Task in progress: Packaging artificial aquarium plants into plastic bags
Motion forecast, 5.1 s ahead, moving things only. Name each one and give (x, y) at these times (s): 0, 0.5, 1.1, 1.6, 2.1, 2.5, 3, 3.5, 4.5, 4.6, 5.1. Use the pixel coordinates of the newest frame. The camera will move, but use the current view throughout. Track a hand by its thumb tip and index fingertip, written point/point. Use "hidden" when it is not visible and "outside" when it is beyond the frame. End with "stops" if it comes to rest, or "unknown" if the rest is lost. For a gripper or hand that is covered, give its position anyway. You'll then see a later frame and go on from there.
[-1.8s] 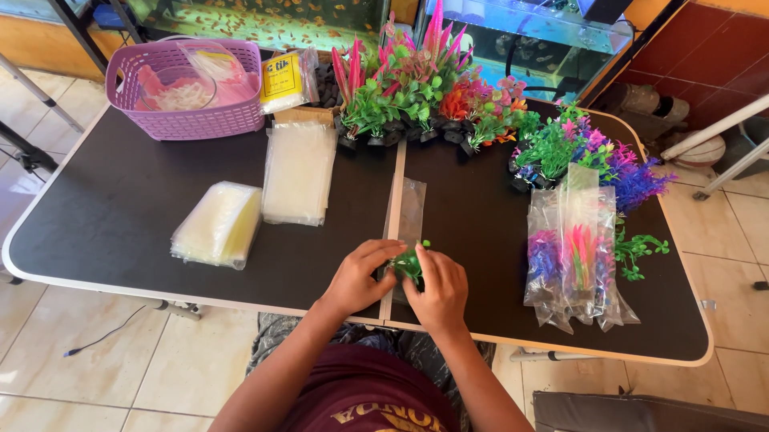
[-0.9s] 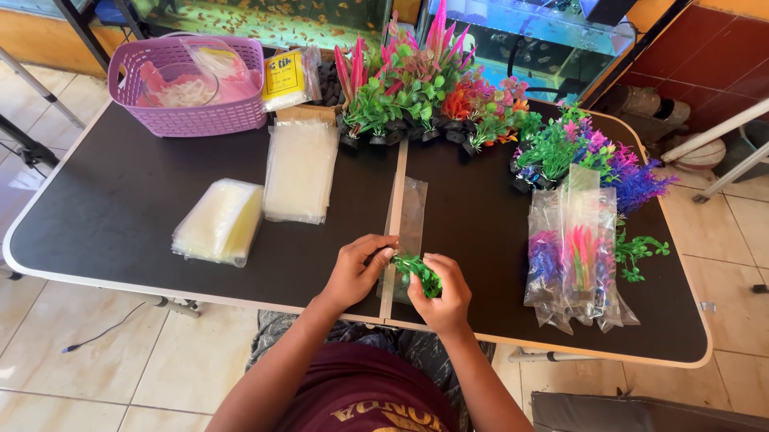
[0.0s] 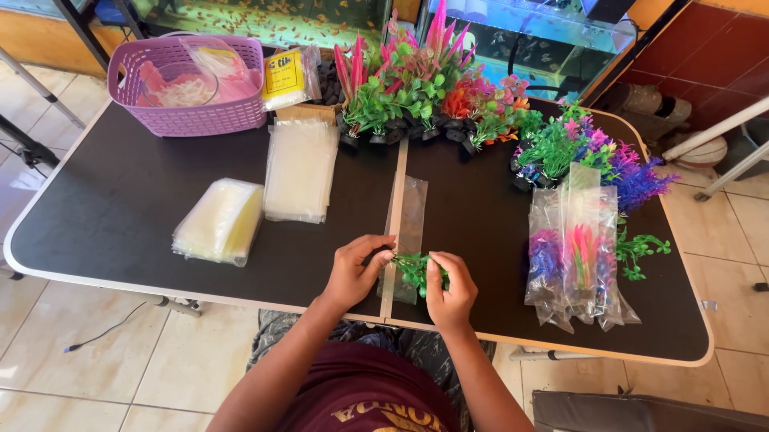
small green artificial plant with black base: (412, 266) (412, 265) (408, 269) (406, 266) (406, 264) (437, 250) (444, 246) (440, 250) (413, 266) stops
narrow clear plastic bag: (410, 235) (410, 235) (410, 235) (410, 235) (410, 235) (410, 235) (411, 231) (412, 216) (396, 202) stops
left hand: (392, 252)/(395, 239) (394, 252)/(397, 238) (398, 261)/(398, 244) (390, 251)/(390, 239) (389, 249)/(388, 237) (399, 259)/(393, 240) (401, 288)/(408, 277) (398, 265)/(405, 257) (387, 244)/(392, 241) stops
right hand: (432, 260)/(431, 255) (438, 258)/(435, 255) (385, 284)/(404, 260) (407, 271)/(411, 251) (405, 273)/(411, 253) (436, 255)/(445, 243) (450, 251)/(458, 241) (445, 255)/(452, 243) (416, 271)/(421, 261) stops

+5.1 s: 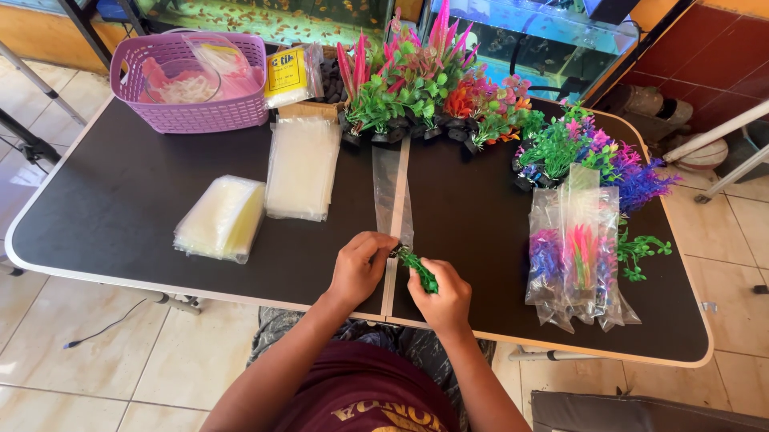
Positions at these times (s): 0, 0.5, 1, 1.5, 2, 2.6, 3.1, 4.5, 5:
small green artificial plant with black base: (413, 263) (417, 260) (422, 257) (411, 262) (417, 258) (424, 258) (425, 255) (418, 247) (414, 252)
narrow clear plastic bag: (393, 199) (387, 201) (380, 204) (381, 208) (384, 208) (404, 207) (395, 207) (381, 212) (395, 208)
left hand: (390, 244)/(395, 246) (398, 249)/(402, 252) (405, 256)/(410, 260) (404, 255)/(408, 259) (408, 259)/(413, 262) (413, 263)/(415, 263) (416, 262)/(412, 252) (414, 261)/(412, 260) (403, 257)/(404, 255)

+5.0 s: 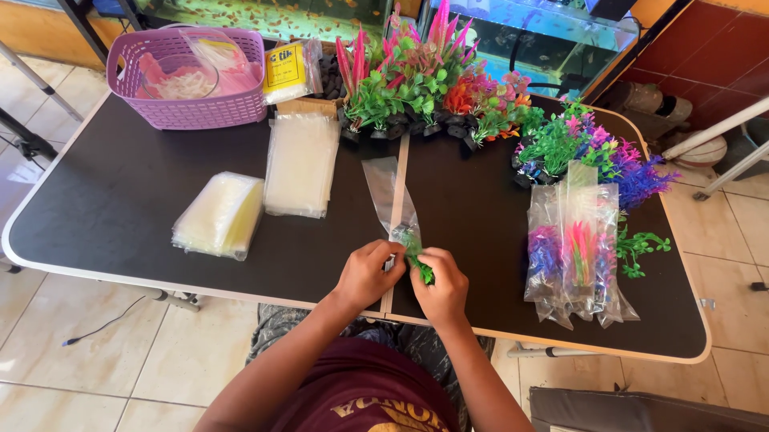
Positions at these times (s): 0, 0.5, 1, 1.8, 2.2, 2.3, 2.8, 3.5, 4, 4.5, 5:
small green artificial plant with black base: (413, 250) (429, 247) (411, 240) (411, 233) (406, 235) (406, 234) (404, 228) (405, 226) (407, 230) (416, 235) (415, 231)
narrow clear plastic bag: (394, 205) (414, 204) (397, 197) (398, 195) (396, 198) (397, 197) (399, 199) (400, 202) (406, 202) (417, 208) (426, 211)
left hand: (402, 254)/(403, 252) (411, 260)/(409, 249) (406, 230)/(391, 207) (408, 237)/(391, 206) (404, 232)/(390, 207) (403, 230)/(393, 209) (409, 232)/(415, 223) (416, 243)/(417, 226) (418, 247)/(417, 227) (422, 260)/(424, 236) (411, 239)/(404, 220)
right hand: (416, 260)/(417, 259) (431, 257)/(432, 259) (404, 266)/(413, 253) (421, 260)/(412, 251) (404, 266)/(412, 249) (401, 268)/(410, 251) (406, 263)/(401, 254) (408, 262)/(413, 247) (426, 256)/(424, 239) (429, 249)/(430, 246) (421, 253)/(418, 255)

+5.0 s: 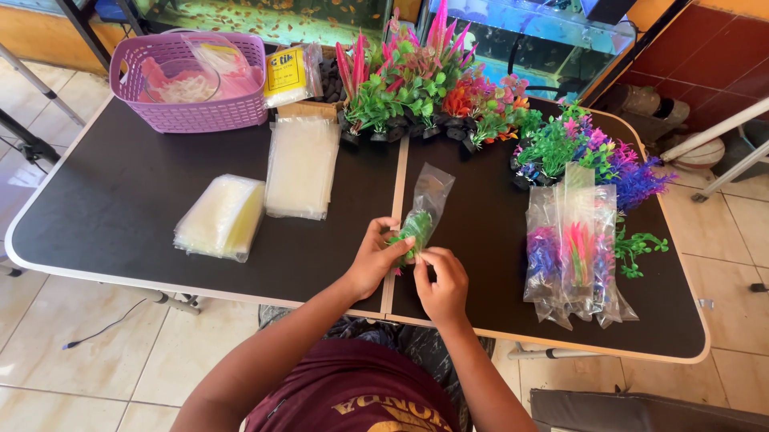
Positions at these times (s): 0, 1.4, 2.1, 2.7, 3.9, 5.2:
narrow clear plastic bag: (424, 212) (421, 211) (411, 210) (399, 212) (406, 222) (406, 233)
left hand: (410, 241)/(403, 222) (402, 234)/(408, 237) (408, 244)/(411, 245) (415, 246)/(414, 242) (419, 260)/(411, 230) (411, 234)/(414, 229)
right hand: (420, 255)/(417, 256) (418, 254)/(427, 248) (422, 253)/(432, 254) (429, 250)/(432, 244) (419, 256)/(426, 267) (424, 252)/(425, 255)

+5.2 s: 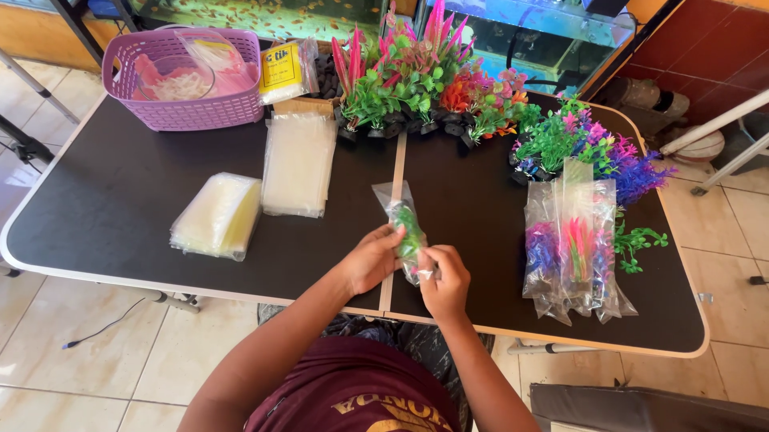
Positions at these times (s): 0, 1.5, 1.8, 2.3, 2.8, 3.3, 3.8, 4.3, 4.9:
small green artificial plant with black base: (406, 232) (395, 234) (396, 238) (406, 233) (397, 231) (380, 226) (396, 235) (397, 233) (368, 216)
narrow clear plastic bag: (405, 230) (393, 235) (395, 236) (408, 242) (399, 240) (389, 237) (398, 243) (400, 241) (384, 228)
left hand: (410, 232)/(413, 226) (380, 210)/(389, 214) (384, 212)/(391, 212) (407, 233)/(412, 223) (388, 213)/(399, 212) (361, 201)/(384, 202) (385, 215)/(401, 212) (389, 215)/(404, 215) (343, 195)/(367, 194)
right hand: (423, 250)/(424, 253) (407, 260)/(410, 260) (404, 259)/(415, 249) (408, 254)/(419, 254) (406, 258)/(417, 260) (408, 257)/(419, 257) (405, 260)/(415, 250) (409, 257)/(418, 253) (439, 249)/(451, 248)

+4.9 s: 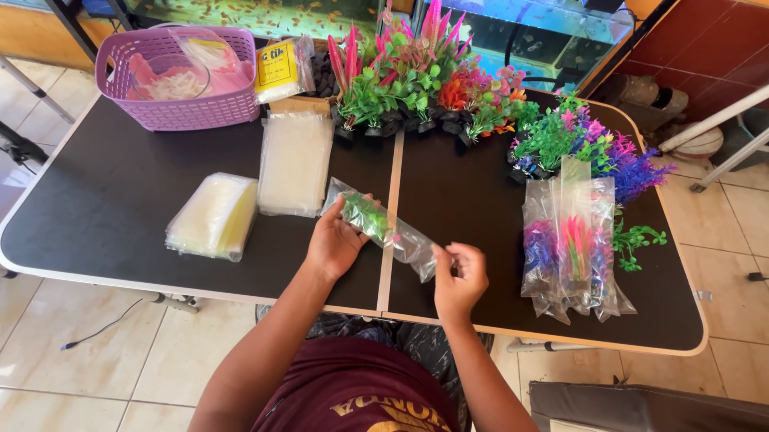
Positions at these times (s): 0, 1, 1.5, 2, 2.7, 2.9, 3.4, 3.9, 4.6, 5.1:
small green artificial plant with black base: (364, 215) (365, 214) (368, 233) (362, 234) (376, 238) (383, 241) (383, 241) (375, 240) (363, 236) (400, 233)
narrow clear plastic bag: (381, 227) (390, 222) (396, 236) (389, 236) (401, 240) (403, 242) (398, 241) (392, 241) (388, 221) (392, 197)
left hand: (339, 193)/(363, 192) (336, 200)/(341, 195) (337, 224)/(339, 211) (332, 224)/(333, 211) (355, 233)/(343, 206) (380, 244)/(381, 215) (383, 253)/(386, 227) (370, 252)/(373, 227) (365, 258)/(361, 219) (397, 231)/(390, 214)
right hand: (436, 247)/(448, 247) (452, 245)/(443, 247) (473, 241)/(460, 251) (448, 243)/(451, 230) (450, 243)/(476, 229) (396, 266)/(422, 224) (383, 265)/(408, 222) (391, 253)/(421, 223) (408, 245)/(441, 225) (390, 273)/(407, 234)

